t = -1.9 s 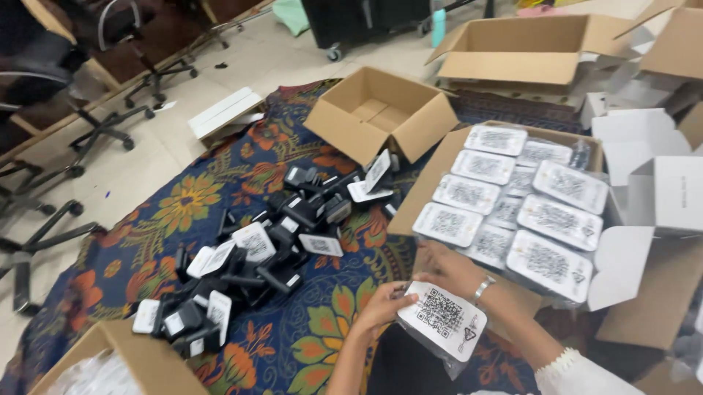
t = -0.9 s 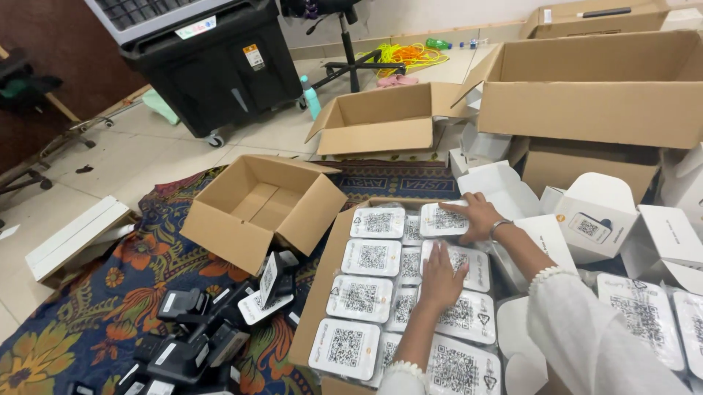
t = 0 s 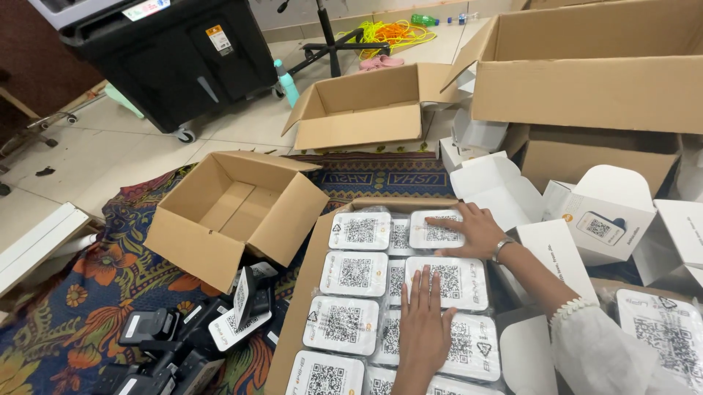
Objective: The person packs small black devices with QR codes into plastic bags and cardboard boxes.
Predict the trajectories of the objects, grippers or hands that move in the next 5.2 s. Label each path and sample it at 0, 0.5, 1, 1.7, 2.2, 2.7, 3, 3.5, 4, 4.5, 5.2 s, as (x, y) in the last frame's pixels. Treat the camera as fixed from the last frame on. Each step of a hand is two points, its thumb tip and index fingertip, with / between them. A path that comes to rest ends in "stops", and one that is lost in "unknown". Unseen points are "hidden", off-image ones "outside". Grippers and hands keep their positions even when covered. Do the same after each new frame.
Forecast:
bagged QR code device: (437, 229) (447, 228) (453, 235) hidden hidden hidden hidden hidden hidden hidden hidden
left hand: (453, 307)/(432, 274) (456, 300)/(438, 270) outside outside outside outside outside outside outside outside outside
right hand: (438, 257)/(429, 222) (435, 238)/(430, 216) outside outside outside outside outside outside outside outside outside

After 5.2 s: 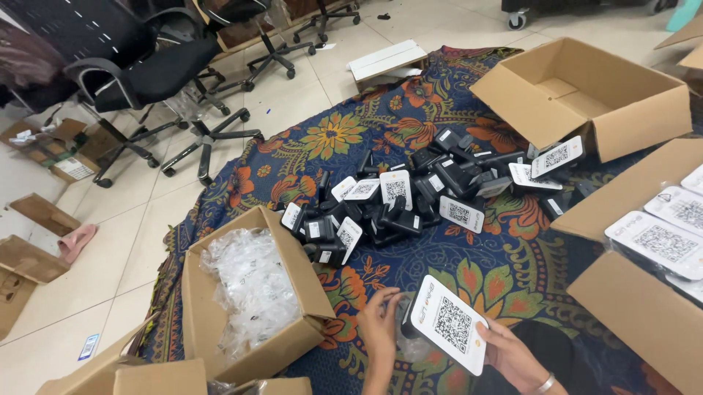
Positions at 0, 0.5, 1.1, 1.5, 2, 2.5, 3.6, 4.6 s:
black device with white QR code face: (448, 323) (444, 335) (428, 336) (409, 361) (417, 371) (417, 371) (425, 375) (480, 286)
clear plastic bag: (411, 331) (391, 319) (445, 342) (428, 341) (415, 354) (415, 354) (424, 360) (485, 287)
left hand: (396, 296)/(394, 287) (417, 329)/(424, 315) (482, 369)/(488, 343) (439, 329)/(442, 319) (378, 333)/(397, 319) (369, 317)/(361, 297) (411, 321)/(405, 321) (457, 305)/(456, 296)
right hand: (481, 324)/(464, 318) (477, 329)/(465, 330) (454, 338)/(453, 345) (433, 340)/(433, 334) (448, 348)/(414, 335) (451, 301)/(456, 283) (420, 339)/(416, 323) (473, 302)/(501, 291)

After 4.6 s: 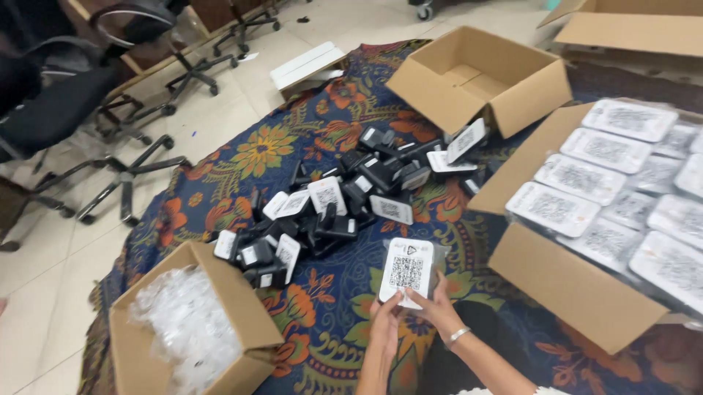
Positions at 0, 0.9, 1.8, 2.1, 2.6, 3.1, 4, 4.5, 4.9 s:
black device with white QR code face: (408, 272) (683, 97) (667, 103) (667, 103) hidden hidden hidden hidden hidden
clear plastic bag: (411, 272) (687, 97) (667, 104) (667, 104) hidden hidden hidden hidden hidden
clear plastic bag: hidden hidden hidden hidden hidden (223, 319) (181, 289) (304, 293) (333, 302)
left hand: (396, 293)/(395, 284) (640, 244)/(623, 199) (589, 231)/(585, 206) (443, 265)/(440, 242) (274, 325)/(261, 314) (231, 328)/(229, 330) (191, 323)/(189, 310) (273, 317)/(284, 299) (302, 317)/(317, 304)
right hand: (408, 288)/(435, 270) (683, 110)/outside (559, 178)/(571, 163) (449, 243)/(448, 228) (292, 334)/(282, 312) (264, 331)/(248, 329) (255, 363)/(234, 344) (324, 296)/(331, 268) (350, 304)/(362, 283)

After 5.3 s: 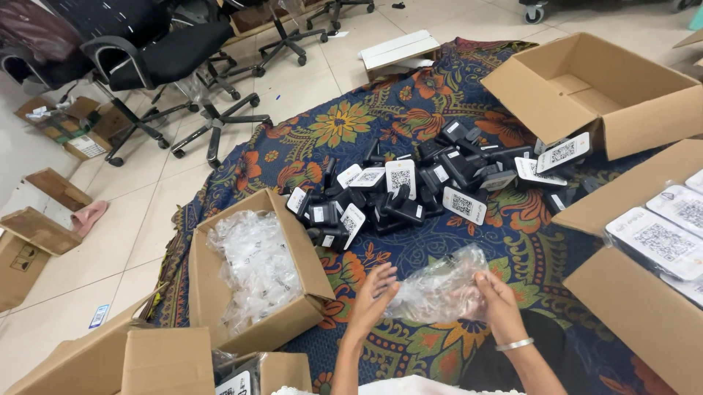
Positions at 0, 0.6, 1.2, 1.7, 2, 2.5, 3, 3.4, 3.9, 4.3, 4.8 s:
black device with white QR code face: (464, 205) (464, 205) (464, 205) (464, 205) (464, 205) (464, 205) (459, 213) (465, 248) (483, 270) (460, 278) (454, 292)
clear plastic bag: (437, 289) (440, 300) (430, 302) (433, 295) (429, 289) (455, 291) (455, 271) (442, 278) (424, 279) (428, 298) (442, 296)
left hand: (399, 285)/(390, 263) (381, 277)/(399, 296) (367, 271)/(368, 270) (375, 267)/(360, 263) (475, 314)/(452, 287) (435, 293)/(439, 280) (432, 276)/(443, 261) (423, 276)/(429, 264) (411, 277)/(405, 265) (411, 278)/(415, 262) (432, 302)/(441, 280)
right hand: (479, 276)/(467, 279) (468, 305)/(457, 292) (485, 297)/(468, 280) (474, 306)/(468, 282) (482, 292)/(461, 278) (473, 284)/(457, 282) (473, 233)/(472, 198) (466, 247)/(495, 230) (515, 281)/(498, 277) (491, 285)/(474, 280) (477, 299)/(473, 296)

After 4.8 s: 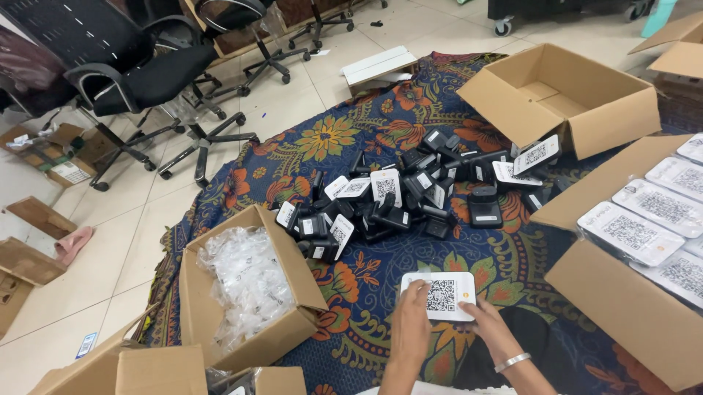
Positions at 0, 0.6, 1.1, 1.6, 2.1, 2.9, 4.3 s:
black device with white QR code face: (439, 296) (431, 306) (396, 346) (401, 343) (401, 343) (410, 346) (536, 254)
clear plastic bag: (428, 301) (435, 312) (407, 331) (406, 325) (406, 325) (411, 333) (537, 258)
left hand: (418, 307)/(425, 284) (466, 336)/(475, 312) (410, 323)/(408, 303) (375, 302)/(379, 295) (373, 307)/(359, 280) (403, 311)/(405, 303) (495, 246)/(496, 251)
right hand: (463, 302)/(459, 300) (440, 319)/(443, 313) (421, 316)/(412, 306) (435, 311)/(424, 305) (436, 301)/(445, 269) (406, 313)/(403, 285) (563, 272)/(617, 247)

